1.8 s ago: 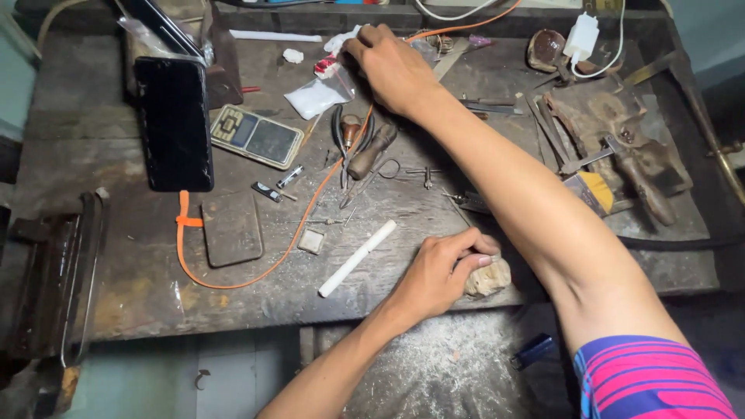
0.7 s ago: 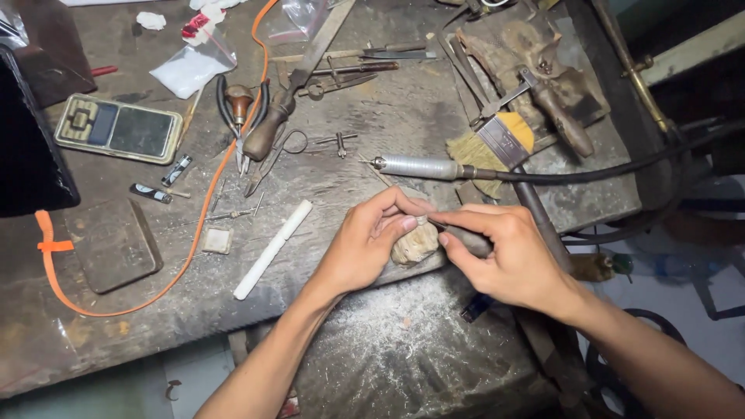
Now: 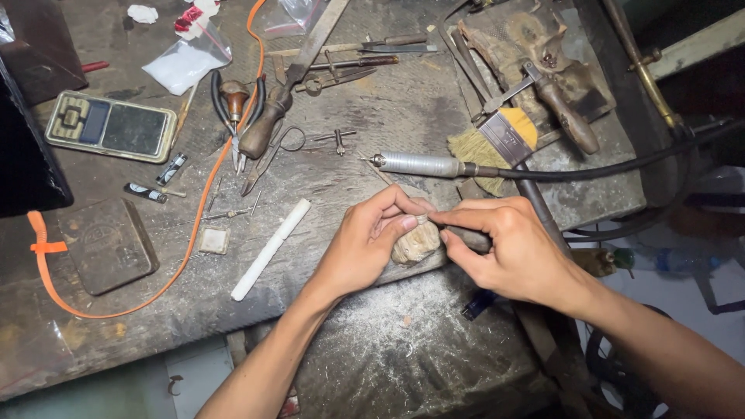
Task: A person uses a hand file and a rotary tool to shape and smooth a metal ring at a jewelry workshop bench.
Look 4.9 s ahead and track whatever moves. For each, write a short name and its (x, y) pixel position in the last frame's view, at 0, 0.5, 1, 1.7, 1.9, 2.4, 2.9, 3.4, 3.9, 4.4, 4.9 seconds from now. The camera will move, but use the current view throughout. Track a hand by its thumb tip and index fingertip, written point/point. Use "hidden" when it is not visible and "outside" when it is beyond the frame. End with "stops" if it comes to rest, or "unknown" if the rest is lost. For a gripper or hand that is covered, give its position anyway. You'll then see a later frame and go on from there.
right hand: (448, 234)/(431, 225) (449, 233)/(430, 225) (445, 233)/(432, 226) (444, 232)/(433, 229) (443, 232)/(432, 227) (442, 231)/(435, 229) (441, 227)/(457, 234) (441, 234)/(460, 236) (445, 232)/(456, 229) (440, 230)/(455, 226) (448, 235)/(451, 227)

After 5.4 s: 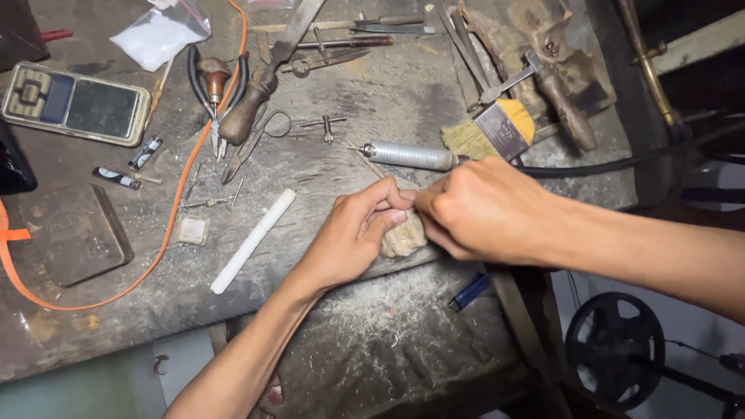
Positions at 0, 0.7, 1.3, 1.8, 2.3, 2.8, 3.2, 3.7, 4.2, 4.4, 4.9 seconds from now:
small silver ring: (410, 212) (407, 215) (410, 220) (379, 209) (378, 207) (378, 207) (378, 207) (381, 206) (417, 210) stops
silver rotary tool handpiece: (411, 156) (411, 156) (479, 188) (506, 263) (503, 266) (475, 265) (475, 264) (505, 246) (517, 213) (500, 226) (500, 237)
white wax stick: (254, 241) (254, 241) (254, 241) (254, 241) (284, 213) (369, 272) (364, 263) (241, 221) stops
left hand: (405, 216)/(406, 217) (398, 216)/(408, 216) (402, 220)/(409, 209) (369, 217)/(385, 197) (294, 222)/(290, 205) (379, 267)/(386, 244) (368, 260)/(372, 237) (371, 241)/(392, 218) (408, 209)/(420, 198) (405, 216)/(421, 210) (408, 216)/(417, 214)
right hand: (430, 234)/(454, 228) (435, 123)/(424, 103) (485, 185)/(485, 157) (499, 278)/(511, 240) (490, 265)/(527, 253) (458, 268)/(496, 252) (460, 266)/(498, 250) (495, 250)/(528, 224) (506, 214)/(533, 193) (487, 227)/(514, 215) (475, 236)/(524, 227)

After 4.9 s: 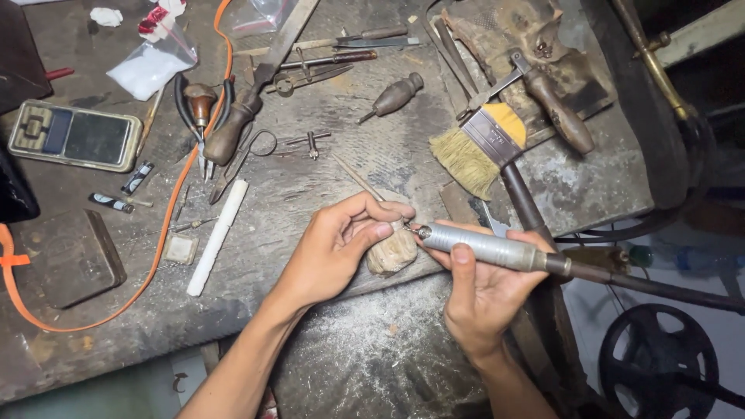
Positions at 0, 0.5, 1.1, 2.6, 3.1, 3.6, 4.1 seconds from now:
left hand: (388, 227)/(397, 224) (391, 228)/(399, 227) (393, 229)/(387, 233) (392, 228)/(387, 237) (395, 229)/(392, 233) (394, 226)/(395, 228) (396, 230)/(388, 236)
right hand: (457, 246)/(508, 235) (458, 243)/(510, 234) (458, 242)/(507, 230) (444, 237)/(495, 220) (454, 242)/(510, 230) (464, 243)/(511, 230) (456, 243)/(505, 230)

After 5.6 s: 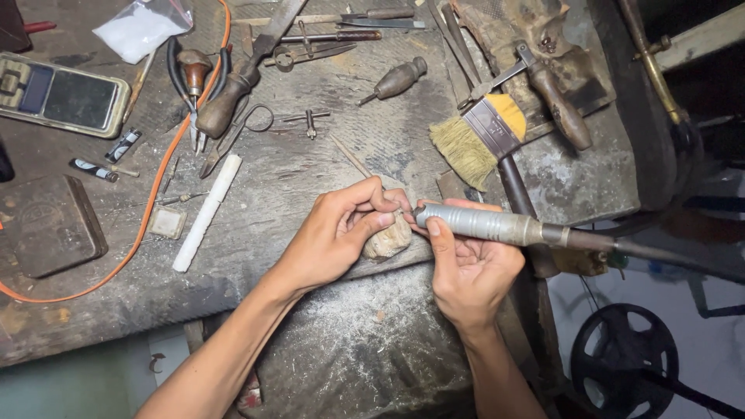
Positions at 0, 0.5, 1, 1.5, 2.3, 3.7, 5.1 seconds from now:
right hand: (435, 220)/(445, 205) (435, 219)/(444, 203) (432, 217)/(438, 202) (428, 220)/(437, 202) (428, 218)/(437, 203) (426, 220)/(436, 204) (420, 222)/(430, 203)

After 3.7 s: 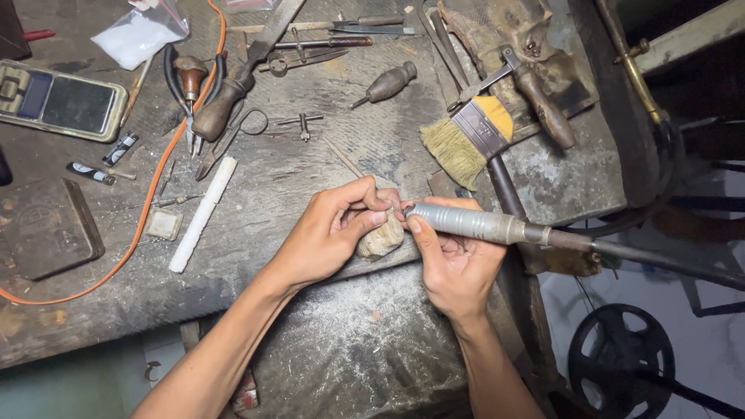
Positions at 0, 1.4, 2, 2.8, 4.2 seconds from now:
small silver ring: (390, 212) (389, 211) (389, 211) (384, 208) (322, 239)
silver rotary tool handpiece: (464, 222) (458, 222) (464, 225) (507, 222) (517, 325)
left hand: (383, 211)/(380, 215) (382, 210)/(379, 214) (384, 211)/(381, 213) (379, 209)/(389, 202) (342, 346)/(362, 316)
right hand: (417, 217)/(426, 201) (411, 219)/(420, 200) (419, 221)/(428, 201) (458, 215)/(467, 192) (514, 334)/(528, 297)

